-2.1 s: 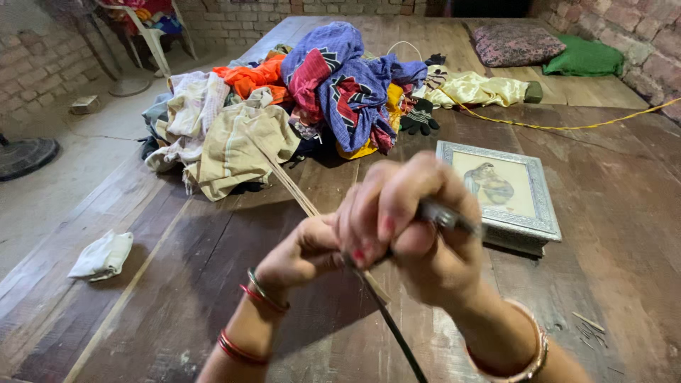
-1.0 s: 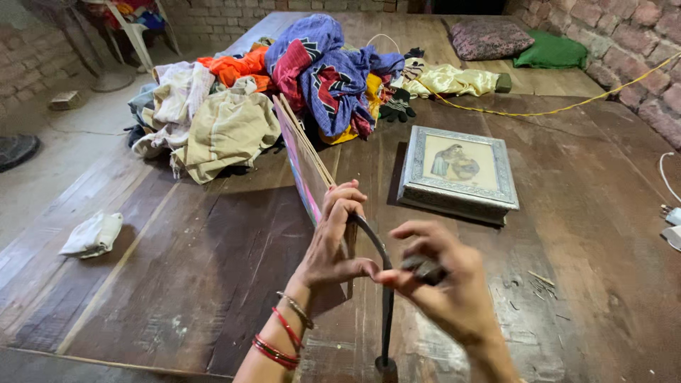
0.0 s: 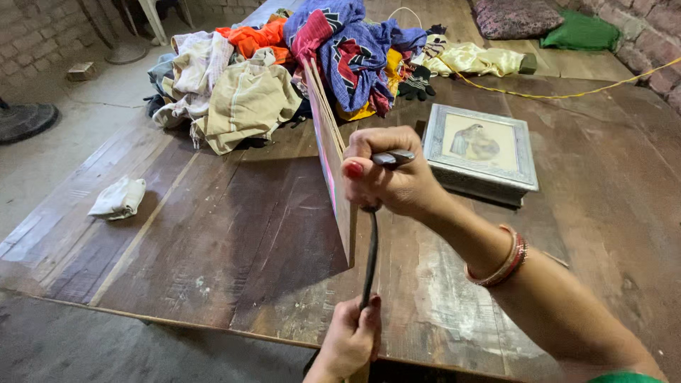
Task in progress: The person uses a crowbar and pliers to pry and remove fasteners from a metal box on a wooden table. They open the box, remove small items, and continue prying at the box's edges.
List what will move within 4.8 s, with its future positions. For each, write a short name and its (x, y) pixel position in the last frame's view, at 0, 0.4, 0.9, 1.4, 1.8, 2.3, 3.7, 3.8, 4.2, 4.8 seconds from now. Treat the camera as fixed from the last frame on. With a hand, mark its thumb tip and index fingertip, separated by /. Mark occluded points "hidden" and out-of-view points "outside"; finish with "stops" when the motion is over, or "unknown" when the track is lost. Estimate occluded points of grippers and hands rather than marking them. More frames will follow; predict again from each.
plywood board with colorful paintings: (332, 168) (334, 149) (349, 161) (341, 150) (339, 155) (337, 150) (348, 163) (344, 164) (330, 173) (334, 161)
sickle with wooden handle: (370, 271) (368, 258) (335, 255) (309, 237) (315, 246) (313, 241) (335, 244) (335, 241) (362, 249) (403, 247)
dark metal hammer head: (383, 176) (365, 146) (442, 101) (314, 140) (294, 141) (314, 141) (462, 241) (454, 271) (458, 284) (458, 284)
left hand: (381, 305)/(381, 326) (369, 293)/(371, 306) (310, 284)/(306, 288) (305, 270)/(312, 281) (307, 266)/(310, 276) (309, 264)/(311, 273) (324, 265)/(325, 275) (326, 262)/(330, 272) (397, 260)/(402, 281) (389, 207)/(372, 146)
right hand: (340, 159)/(360, 185) (337, 127)/(356, 155) (438, 58)/(433, 97) (283, 117)/(304, 141) (251, 132)/(270, 149) (302, 108)/(308, 121) (452, 242)/(452, 241) (451, 272)/(454, 262) (385, 318)/(391, 261) (418, 276)/(422, 278)

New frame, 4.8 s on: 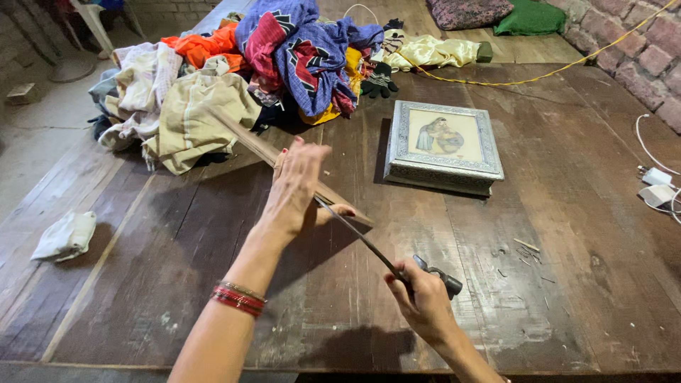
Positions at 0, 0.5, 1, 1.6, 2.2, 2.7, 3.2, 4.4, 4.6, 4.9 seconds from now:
plywood board with colorful paintings: (285, 170) (301, 145) (301, 159) (327, 234) (332, 231) (315, 238) (316, 237) (326, 274) stops
sickle with wooden handle: (372, 248) (407, 224) (398, 237) (412, 374) outside (613, 371) (415, 320) (422, 319) (435, 317) (490, 328)
left hand: (351, 211)/(324, 150) (362, 191)/(343, 150) (322, 198)/(332, 176) (383, 270)/(372, 235) (408, 258)/(386, 224) (386, 256)/(363, 235) (288, 263)/(271, 237) (326, 340)/(312, 286) (337, 338)/(334, 287) (329, 336)/(333, 293)
right hand: (391, 276)/(396, 277) (418, 252)/(424, 277) (422, 257)/(436, 259) outside/(466, 373) outside outside (453, 368)/(437, 322) (436, 373)/(442, 331) (438, 369)/(436, 335) (476, 366)/(480, 337)

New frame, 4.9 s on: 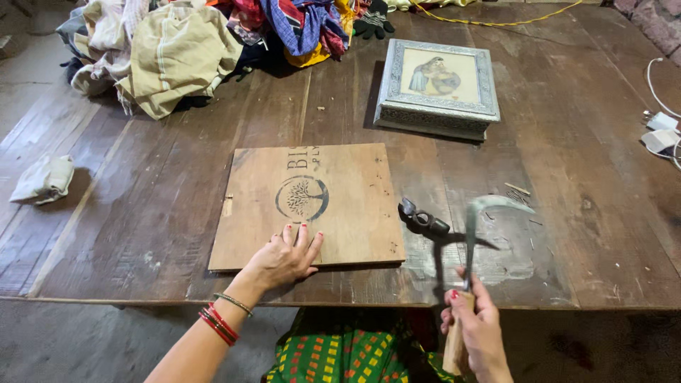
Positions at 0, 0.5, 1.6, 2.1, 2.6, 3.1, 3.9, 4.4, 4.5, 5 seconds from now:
plywood board with colorful paintings: (309, 204) (267, 202) (272, 181) (269, 189) (264, 195) (233, 179) (198, 152) stops
sickle with wooden handle: (469, 261) (497, 237) (531, 241) (507, 232) (384, 208) (330, 179) (517, 191) (532, 204) (539, 211) (539, 211)
left hand: (314, 271)/(318, 231) (268, 132)/(252, 134) (338, 210)/(325, 175) (279, 217)/(262, 194) (237, 264)/(183, 240) (281, 229)/(275, 205) (304, 204)/(307, 183) (351, 207)/(346, 188) stops
right hand: (454, 294)/(459, 270) (471, 265)/(482, 244) (479, 255)/(494, 237) (473, 264)/(488, 243) (375, 247)/(382, 222) (323, 217)/(333, 197) (511, 228)/(524, 207) (543, 226)/(545, 201) (495, 213)/(503, 193) (420, 219)/(426, 200)

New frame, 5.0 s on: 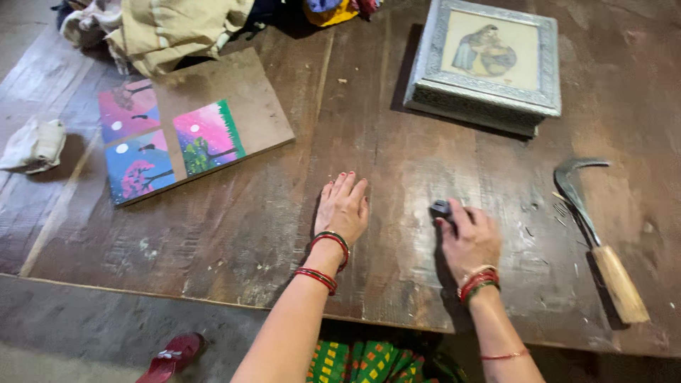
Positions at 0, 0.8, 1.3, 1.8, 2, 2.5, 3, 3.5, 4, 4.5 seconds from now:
dark metal hammer head: (451, 218) (529, 219) (548, 226) stops
silver box with picture on hinged lid: (484, 64) (484, 64) (484, 64) (484, 64) (484, 64) (484, 64) (484, 64) (484, 64) (491, 54) (489, 50)
left hand: (364, 200)/(364, 180) (366, 199)/(364, 179) (365, 199)/(363, 180) (364, 197)/(363, 179) (362, 198)/(361, 179) (363, 198)/(361, 178) (363, 198)/(361, 179) (369, 184)/(368, 161) (397, 87)/(392, 77) (397, 86)/(405, 80)
right hand: (444, 222)/(454, 200) (523, 217)/(525, 213) (406, 201)/(401, 198) (412, 201)/(408, 197) (428, 196)/(422, 192) (474, 168)/(476, 160) (469, 172)/(469, 166) (534, 136)/(552, 132) (558, 120)/(566, 114) (556, 111)/(561, 102)

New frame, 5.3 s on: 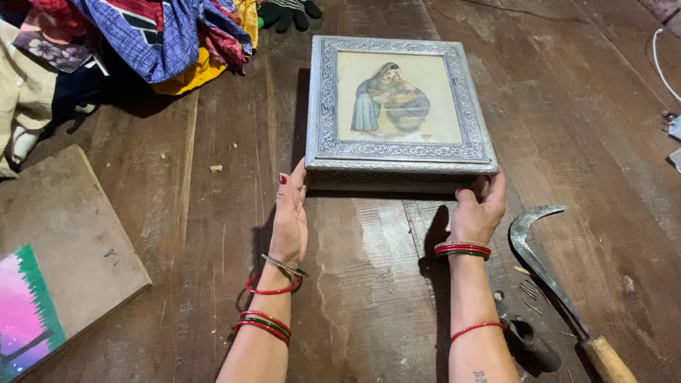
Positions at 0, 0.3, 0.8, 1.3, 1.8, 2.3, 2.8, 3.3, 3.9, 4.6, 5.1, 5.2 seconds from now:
plywood board with colorful paintings: (37, 264) (37, 264) (37, 264) (37, 264) (37, 264) (37, 264) (37, 264) (37, 264) outside outside stops
silver box with picture on hinged lid: (398, 114) (397, 115) (398, 112) (398, 113) (398, 114) (396, 116) (387, 121) (364, 227) (365, 237) (349, 297) (344, 255) (345, 251)
right hand: (462, 193)/(487, 157) (460, 193)/(487, 156) (460, 192)/(485, 157) (459, 192)/(489, 156) (470, 187)/(487, 157) (469, 189)/(486, 160) (497, 183)/(488, 171) (480, 273)/(481, 273) (450, 249)/(449, 238) (502, 226)/(474, 238) (454, 122)/(487, 91) (444, 117)/(474, 86)

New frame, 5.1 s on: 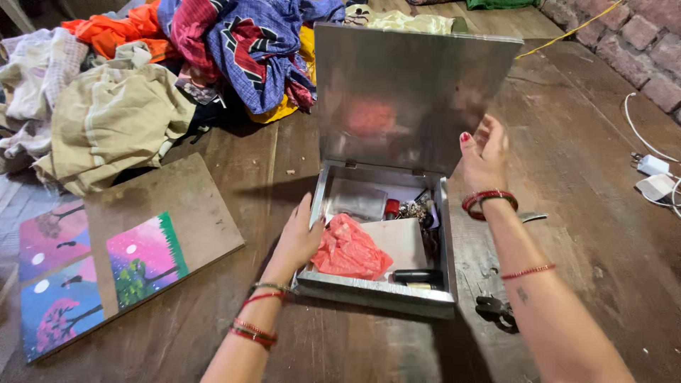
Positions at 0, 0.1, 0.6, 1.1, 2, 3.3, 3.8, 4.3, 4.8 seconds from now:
crumpled red plastic bag: (348, 250) (348, 250) (348, 250) (333, 242) (360, 239) (379, 227) (390, 231) (396, 275) (360, 233)
left hand: (320, 220)/(308, 193) (316, 227)/(311, 203) (316, 229)/(308, 205) (298, 277)/(294, 252) (346, 254)/(336, 226) (358, 236)/(362, 224) (385, 235)/(396, 214) (404, 279)/(410, 273) (360, 220)/(371, 232)
right hand: (463, 136)/(485, 117) (457, 135)/(477, 116) (431, 190)/(439, 171) (334, 262)/(354, 224) (368, 242)/(363, 211) (415, 223)/(409, 218) (380, 271)/(373, 276) (395, 243)/(387, 236) (383, 246)/(385, 230)

